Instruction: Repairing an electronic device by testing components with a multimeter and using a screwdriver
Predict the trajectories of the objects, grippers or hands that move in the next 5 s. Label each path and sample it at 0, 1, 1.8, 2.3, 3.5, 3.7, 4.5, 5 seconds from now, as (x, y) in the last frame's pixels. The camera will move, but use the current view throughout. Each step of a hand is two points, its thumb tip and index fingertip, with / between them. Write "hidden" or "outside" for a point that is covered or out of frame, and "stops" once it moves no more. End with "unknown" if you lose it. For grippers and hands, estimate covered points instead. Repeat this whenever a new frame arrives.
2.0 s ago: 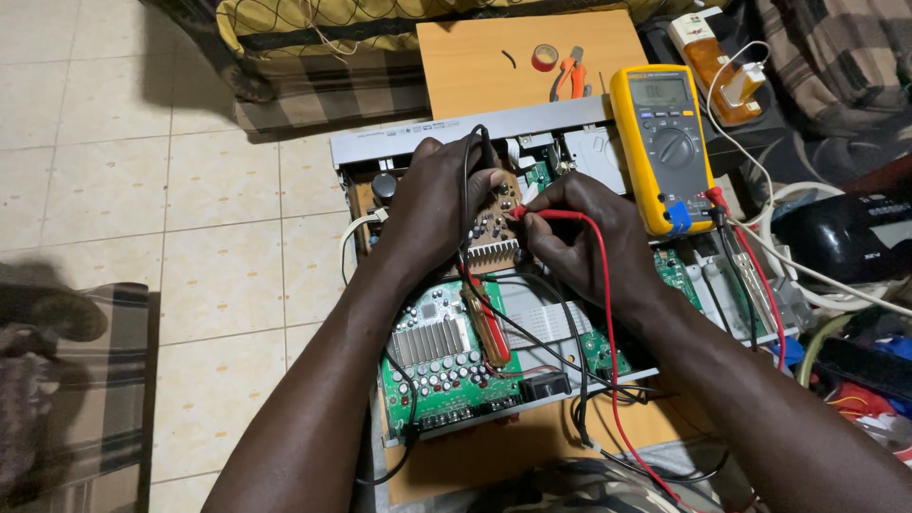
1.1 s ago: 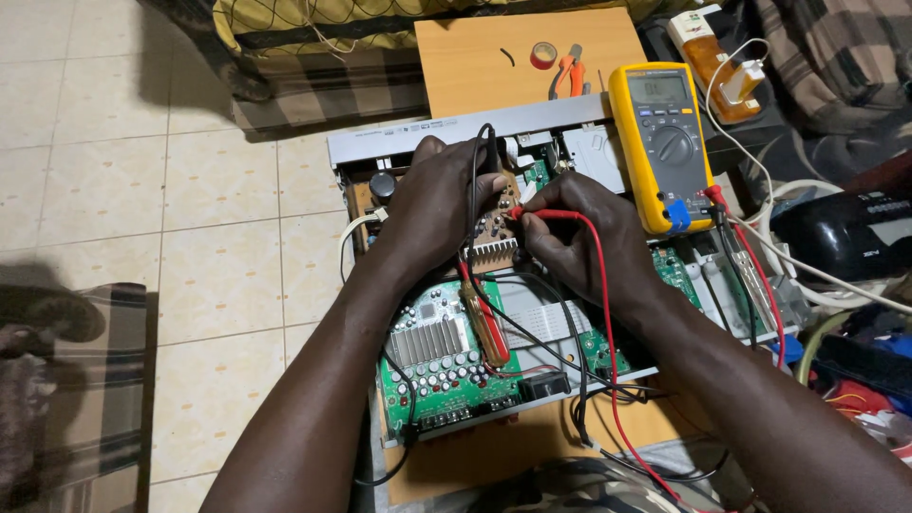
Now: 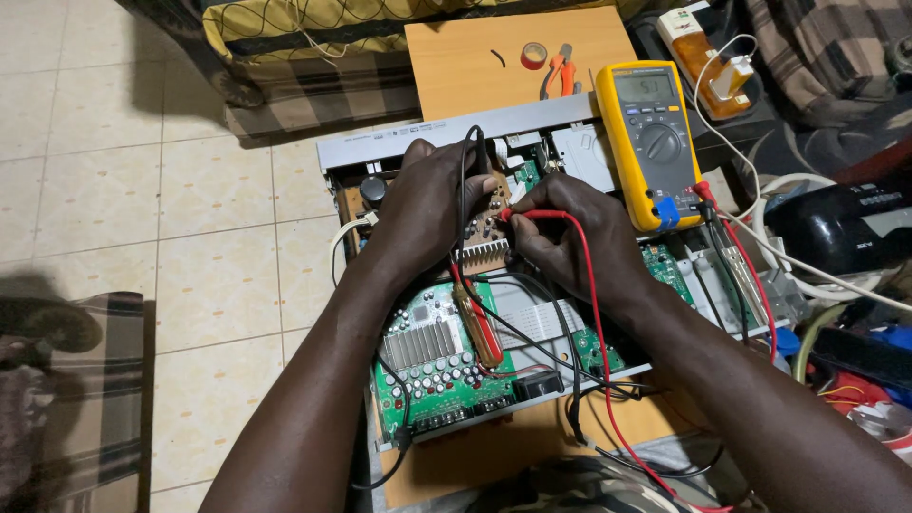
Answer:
red multimeter probe: (506, 214) (507, 214) (505, 214) (504, 215) (511, 211) (520, 199) (521, 170) (518, 179)
black multimeter probe: (480, 148) (481, 148) (482, 148) (482, 149) (469, 142) (468, 143) (459, 142) (468, 153)
left hand: (501, 179)/(484, 184) (505, 177)/(489, 182) (503, 179)/(488, 180) (504, 179)/(488, 177) (491, 167)/(473, 175) (487, 163)/(477, 163) (486, 151)/(482, 154) (494, 166)/(487, 164)
right hand: (513, 220)/(520, 210) (514, 218)/(521, 209) (512, 220)/(518, 210) (512, 220)/(518, 212) (522, 212)/(527, 206) (529, 204)/(535, 192) (533, 182)/(533, 165) (532, 187)/(529, 173)

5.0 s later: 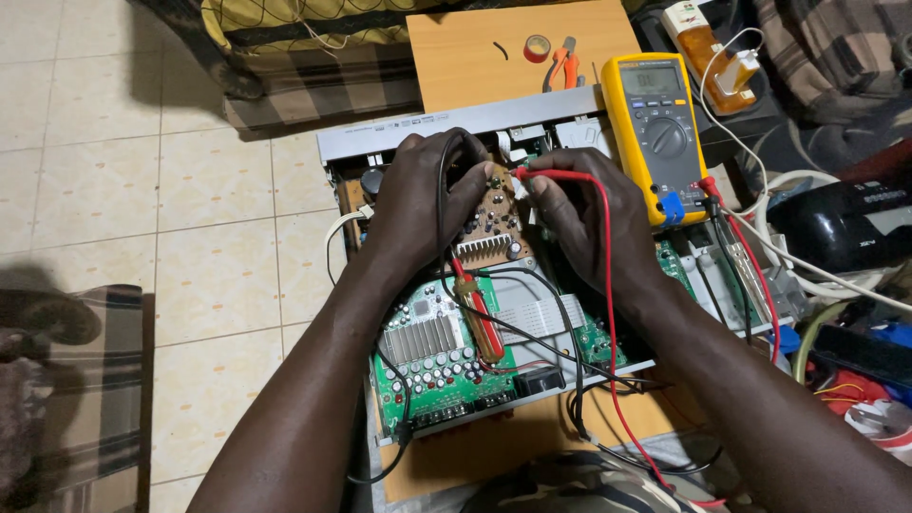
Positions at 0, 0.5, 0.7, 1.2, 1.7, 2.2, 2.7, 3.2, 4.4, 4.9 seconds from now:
red multimeter probe: (522, 172) (510, 190) (508, 191) (511, 191) (510, 192) (510, 195) (511, 195) (513, 194) (528, 179) (543, 142)
black multimeter probe: (472, 145) (474, 148) (474, 149) (476, 152) (475, 151) (475, 153) (474, 152) (476, 151) (473, 149) (442, 133)
left hand: (497, 158)/(490, 156) (496, 163)/(490, 156) (495, 165)/(491, 155) (498, 166)/(493, 157) (498, 168)/(492, 159) (500, 169)/(492, 159) (497, 169)/(489, 159) (502, 169)/(494, 160) (497, 172)/(492, 160) (468, 143)/(470, 147)
right hand: (536, 180)/(533, 166) (517, 195)/(512, 183) (517, 198)/(511, 188) (522, 198)/(518, 187) (519, 198)/(518, 189) (508, 206)/(520, 208) (511, 206)/(524, 205) (512, 202)/(520, 202) (540, 187)/(542, 177) (554, 162)/(552, 147)

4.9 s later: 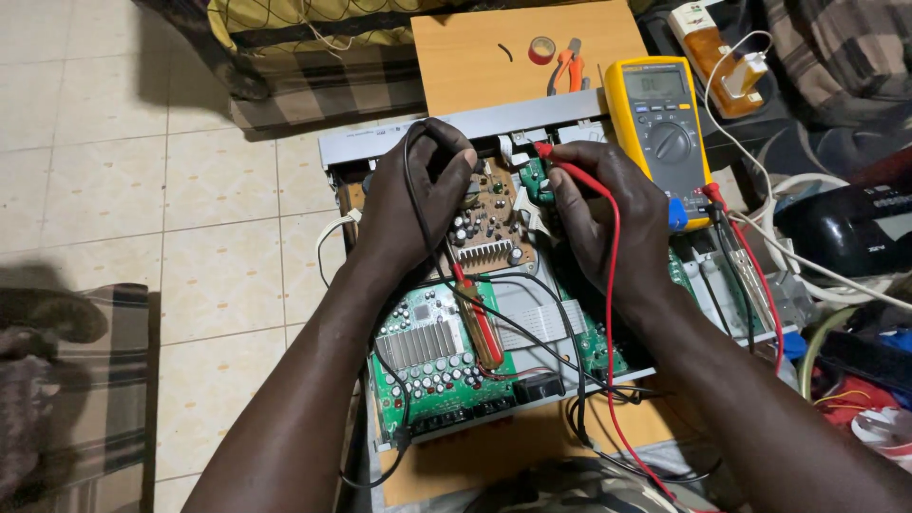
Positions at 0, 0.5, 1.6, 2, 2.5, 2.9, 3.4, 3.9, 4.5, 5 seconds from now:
red multimeter probe: (544, 150) (546, 149) (558, 186) (603, 263) (617, 275) (635, 269) (721, 371) (661, 426) (671, 413) (678, 402)
black multimeter probe: (443, 140) (431, 138) (436, 154) (439, 157) (458, 185) (412, 382) (730, 329) (676, 426) (685, 417) (693, 410)
white power cord with connector: (331, 227) (331, 227) (331, 227) (331, 227) (331, 227) (331, 227) (331, 227) (331, 227) (331, 227) (382, 235)
left hand: (468, 150)/(471, 154) (463, 151)/(465, 153) (465, 169)/(462, 170) (468, 167)/(470, 166) (499, 196)/(504, 179) (436, 344)/(451, 295) (588, 417)/(619, 375) (415, 339)/(427, 312) (286, 287)/(294, 275) (365, 281)/(350, 250)
right hand: (555, 169)/(553, 154) (564, 167)/(562, 147) (583, 172)/(574, 173) (644, 244)/(619, 248) (639, 257)/(634, 253) (662, 306)/(645, 256) (704, 391)/(692, 317) (685, 462)/(663, 413) (610, 388)/(612, 362) (464, 343)/(497, 329)

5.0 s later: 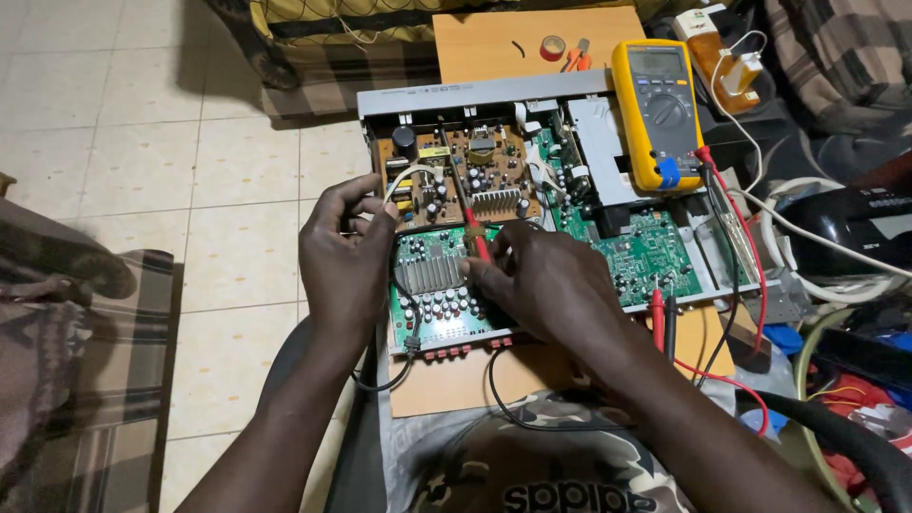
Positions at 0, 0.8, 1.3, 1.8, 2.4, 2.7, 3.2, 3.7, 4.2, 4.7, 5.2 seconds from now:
red-handled screwdriver: (475, 232) (465, 232) (562, 204) (592, 210) (593, 205) stops
white power cord with connector: (403, 175) (360, 171) (410, 198) (437, 200) hidden hidden hidden hidden hidden hidden hidden
left hand: (388, 207)/(376, 181) (370, 191)/(358, 183) (435, 196)/(436, 184) (446, 203)/(444, 197) (449, 204)/(449, 204) (451, 212)/(450, 214) (447, 215)/(455, 208) (444, 209)/(453, 208) (438, 212)/(454, 205) (443, 208)/(455, 207) (449, 213)/(450, 207)
right hand: (471, 264)/(501, 261) (465, 261)/(484, 254) (574, 240)/(574, 218) (605, 230)/(602, 216) (608, 226)/(607, 212) stops

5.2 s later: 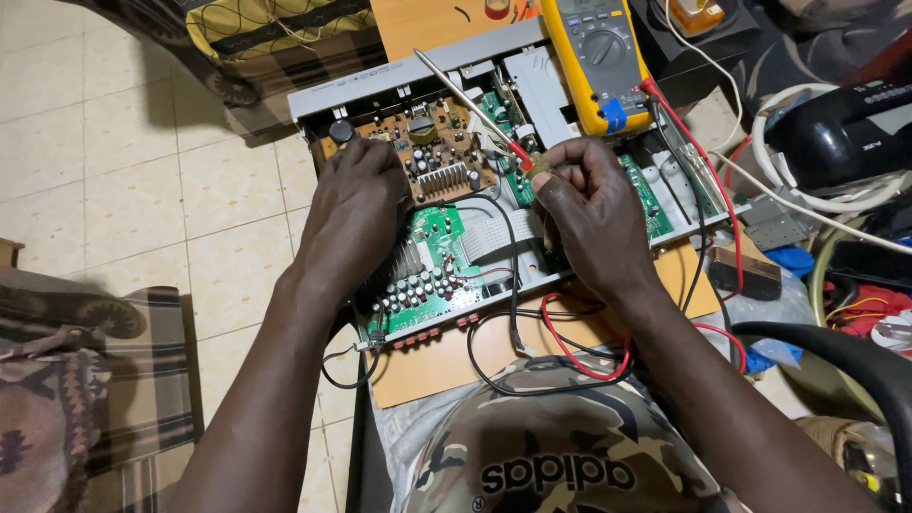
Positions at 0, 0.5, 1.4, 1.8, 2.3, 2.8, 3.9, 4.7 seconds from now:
red-handled screwdriver: (530, 164) (447, 198) (368, 173) (367, 176) (368, 185) (373, 192) stops
white wire bundle with connector: (482, 131) (482, 131) (473, 125) (466, 118) (461, 118) (464, 127) (472, 133) (465, 136)
left hand: (402, 200)/(402, 195) (381, 126)/(423, 152) (348, 81)/(393, 98) (357, 80)/(400, 98) (365, 87)/(403, 100) stops
right hand: (540, 180)/(544, 164) (455, 233)/(466, 195) (488, 141)/(487, 110) (486, 142)/(478, 122) (466, 132)/(467, 116) (466, 137)/(466, 112) (479, 153)/(476, 135) (470, 148)/(462, 130)

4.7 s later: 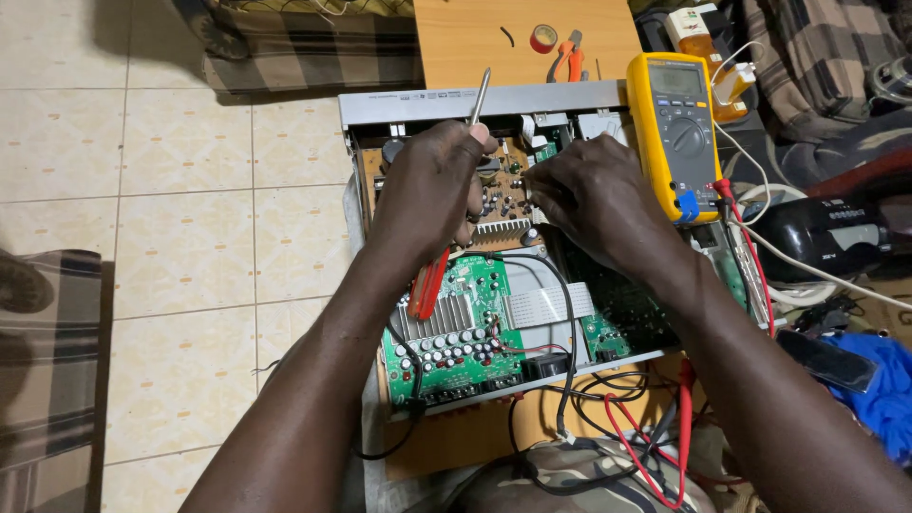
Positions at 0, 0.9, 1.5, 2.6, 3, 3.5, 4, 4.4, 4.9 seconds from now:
right hand: (534, 201)/(529, 178) (551, 202)/(536, 186) (559, 213)/(555, 189) (557, 204)/(548, 172) (535, 197)/(531, 179) (542, 204)/(532, 185) (540, 209)/(535, 189) (545, 215)/(543, 197) (544, 210)/(534, 188)

